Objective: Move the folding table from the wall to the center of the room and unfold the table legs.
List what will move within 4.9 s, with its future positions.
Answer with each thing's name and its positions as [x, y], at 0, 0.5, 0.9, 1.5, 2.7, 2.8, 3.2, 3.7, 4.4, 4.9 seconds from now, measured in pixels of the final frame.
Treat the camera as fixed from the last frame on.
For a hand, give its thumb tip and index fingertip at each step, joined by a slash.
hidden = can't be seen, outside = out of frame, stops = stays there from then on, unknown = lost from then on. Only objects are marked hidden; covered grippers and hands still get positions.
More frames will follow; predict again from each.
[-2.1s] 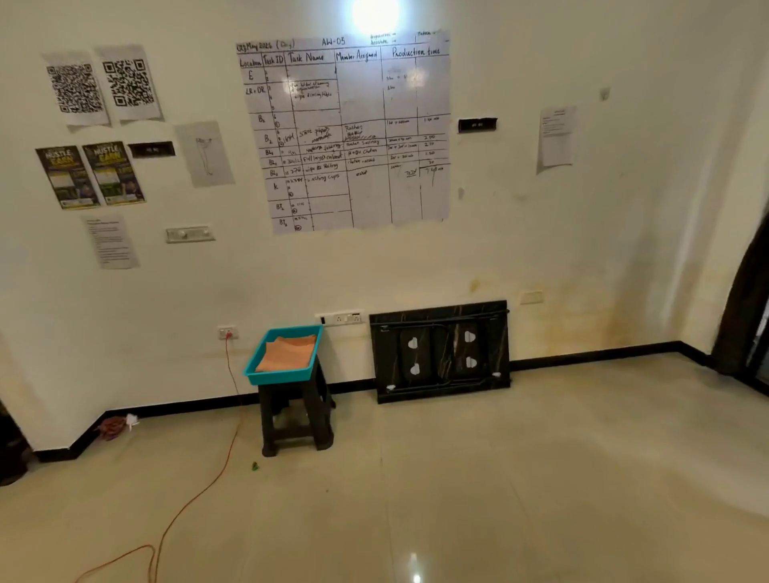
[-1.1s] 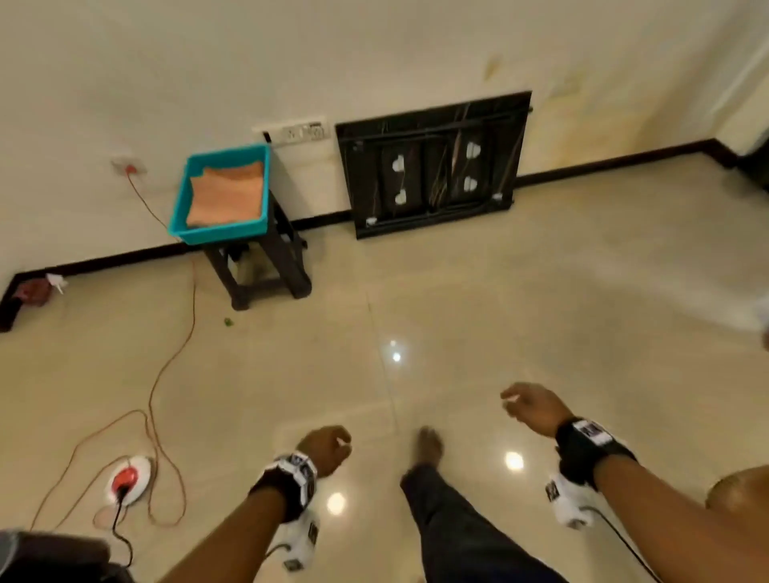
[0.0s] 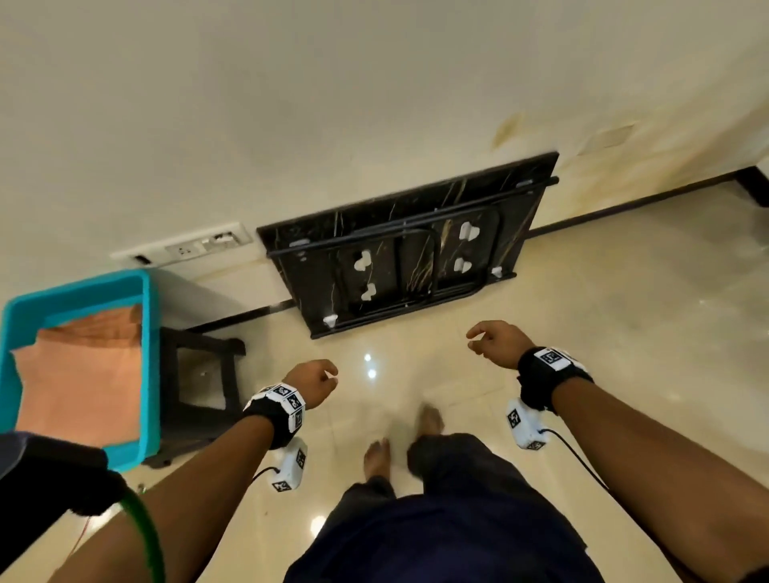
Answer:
black marble-pattern folding table: [412, 250] [412, 250] [401, 252] [401, 253] [419, 290] [419, 288] [420, 294] [449, 314] [496, 447] outside
left hand: [334, 379]/[335, 375] [362, 234]/[354, 217] [367, 229]/[360, 201] [380, 237]/[362, 204] [431, 243]/[426, 241] [432, 242]/[425, 240] [433, 247]/[430, 245] [461, 260]/[459, 259] [541, 446]/[545, 440] outside
right hand: [468, 345]/[467, 342] [452, 218]/[448, 207] [431, 198]/[428, 182] [425, 217]/[428, 187] [444, 241]/[434, 253] [444, 239]/[434, 252] [447, 244]/[433, 263] [486, 258]/[473, 273] [555, 477]/[549, 455] outside

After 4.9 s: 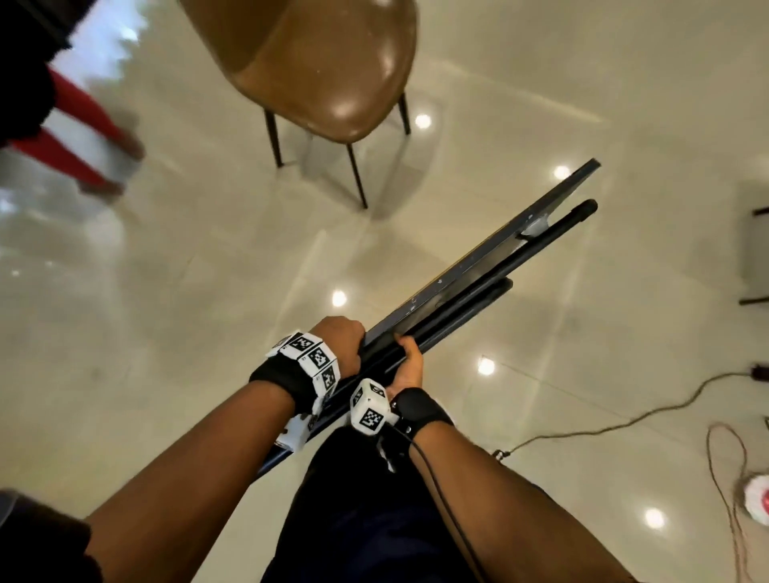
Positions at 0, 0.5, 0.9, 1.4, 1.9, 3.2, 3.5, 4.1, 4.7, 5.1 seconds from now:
black marble-pattern folding table: [377, 343] [535, 198] [665, 109] [756, 16] outside outside outside [697, 9] [692, 10] outside
left hand: [353, 357]/[350, 351] [518, 194]/[511, 191] [647, 109]/[638, 106] [748, 1]/[742, 5] outside outside outside [688, 3]/[680, 7] [687, 1]/outside outside
right hand: [386, 338]/[375, 344] [550, 201]/[538, 197] [666, 127]/[687, 99] [766, 23]/[751, 20] outside outside [705, 9]/[696, 3] [707, 14]/[700, 4] [706, 9]/[678, 20] [715, 18]/[716, 28]

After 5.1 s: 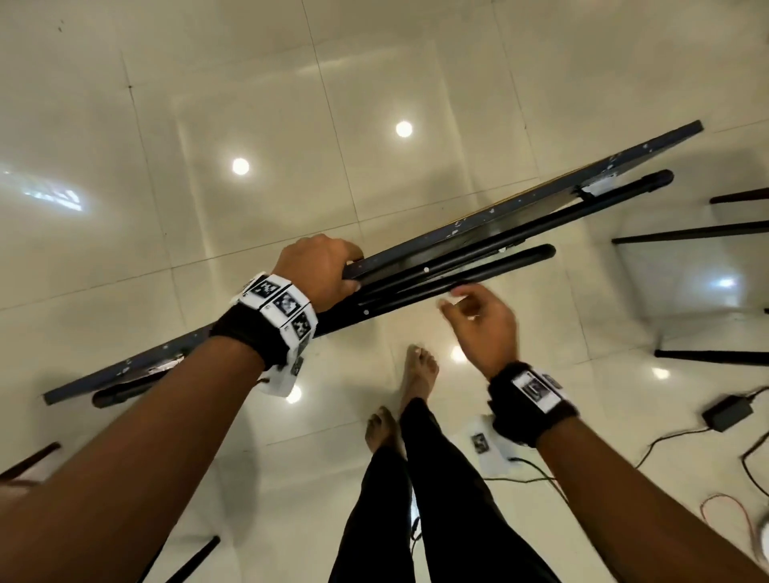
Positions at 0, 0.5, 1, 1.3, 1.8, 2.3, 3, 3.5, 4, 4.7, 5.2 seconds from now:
black marble-pattern folding table: [375, 276] [370, 299] [370, 272] [385, 265] [390, 273] [373, 300] [346, 306] [358, 291] [398, 272] [400, 252] [399, 255]
left hand: [360, 281]/[359, 267] [316, 308]/[319, 291] [368, 337]/[365, 297] [389, 322]/[367, 281] [400, 359]/[382, 344] [333, 508]/[318, 488] [197, 577]/[188, 542] [282, 428]/[255, 384] [397, 267]/[369, 222] [352, 243]/[343, 208] [350, 235]/[343, 203]
right hand: [440, 298]/[451, 294] [418, 271]/[413, 250] [406, 234]/[414, 217] [401, 224]/[405, 205] [399, 222]/[402, 208] [402, 227]/[413, 213] [404, 225]/[417, 215] [406, 230]/[408, 212] [435, 226]/[421, 200] [375, 301]/[371, 282] [483, 355]/[484, 336]

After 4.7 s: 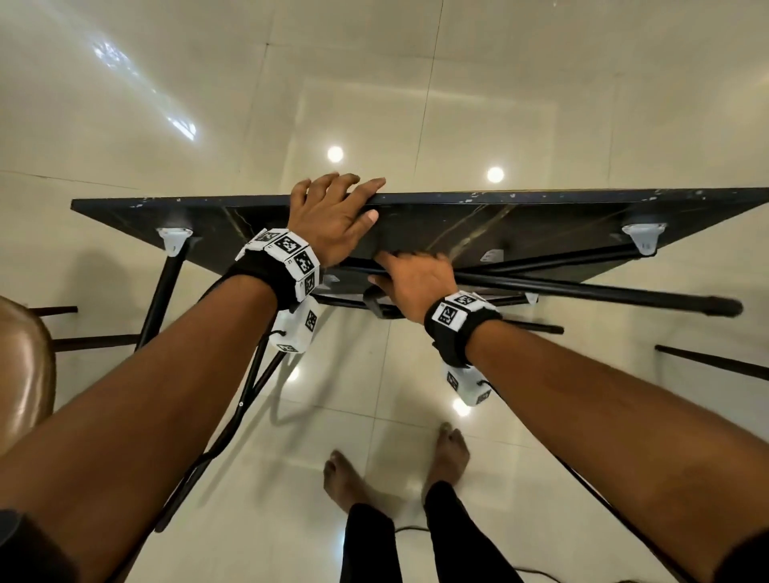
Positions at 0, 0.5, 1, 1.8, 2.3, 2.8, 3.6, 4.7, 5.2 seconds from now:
black marble-pattern folding table: [415, 240] [410, 241] [412, 247] [437, 259] [453, 261] [438, 257] [438, 264] [410, 233] [403, 220]
left hand: [371, 210]/[377, 178] [372, 202]/[379, 174] [379, 209]/[380, 182] [377, 213]/[371, 194] [387, 204]/[363, 187] [383, 199]/[364, 185] [384, 204]/[364, 192] [384, 180]/[363, 167] [382, 156]/[356, 136]
right hand: [372, 277]/[377, 261] [453, 373]/[464, 358] [626, 432]/[639, 418] outside outside outside outside [465, 342]/[482, 329] [459, 288]/[500, 269]

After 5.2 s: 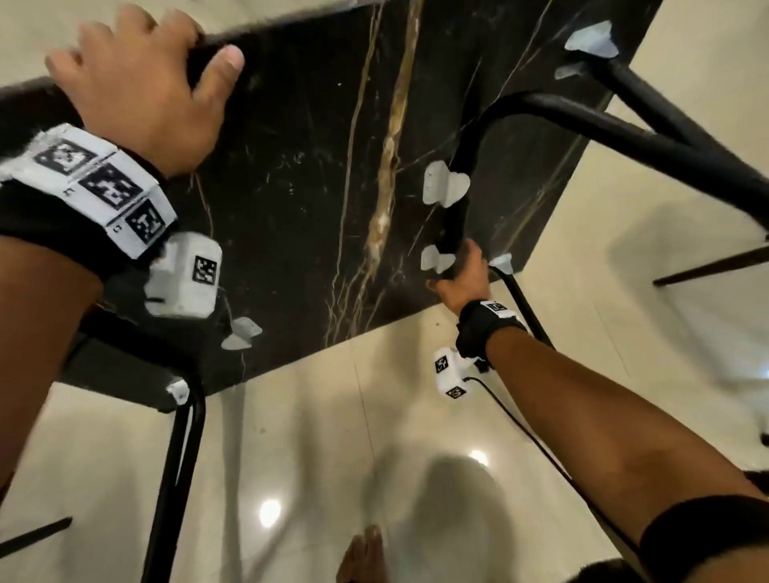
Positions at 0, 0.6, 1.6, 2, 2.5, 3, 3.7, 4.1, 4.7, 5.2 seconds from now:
black marble-pattern folding table: [312, 198] [305, 206] [309, 216] [304, 218] [306, 215] [303, 203] [270, 187] [285, 193] [226, 190] [184, 192]
left hand: [221, 46]/[177, 54] [236, 28]/[180, 19] [223, 24]/[171, 10] [223, 26]/[171, 11] [224, 25]/[172, 10] [226, 35]/[178, 21] [225, 126]/[188, 45] outside outside outside
right hand: [424, 284]/[462, 243] [428, 257]/[452, 240] [433, 172]/[458, 158] [433, 172]/[455, 164] [430, 185]/[452, 178] [402, 161]/[406, 155] [240, 88]/[288, 81] [265, 109]/[303, 99] [264, 106]/[306, 90] [261, 100]/[303, 81]

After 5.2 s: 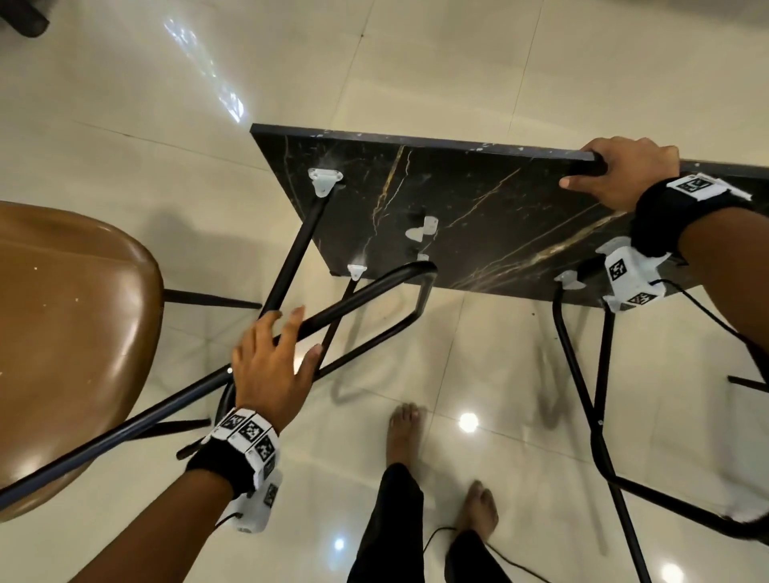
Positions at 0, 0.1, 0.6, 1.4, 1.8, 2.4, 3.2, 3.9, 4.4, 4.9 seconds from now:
black marble-pattern folding table: [511, 226] [508, 229] [482, 250] [485, 240] [487, 239] [484, 244] [504, 254] [507, 231] [507, 210] [500, 221]
left hand: [315, 349]/[298, 314] [276, 372]/[245, 340] [238, 437]/[217, 452] [259, 424]/[244, 451] [273, 427]/[255, 451] [307, 430]/[293, 460] [327, 416]/[310, 445] [436, 325]/[410, 304] [423, 257]/[395, 253] [420, 256]/[410, 254]
right hand: [557, 178]/[582, 169] [552, 177]/[578, 166] [463, 218]/[489, 209] [463, 204]/[494, 197] [461, 201]/[495, 195] [460, 206]/[497, 200] [464, 210]/[486, 199] [463, 185]/[493, 167] [461, 169]/[478, 128] [467, 172]/[488, 149]

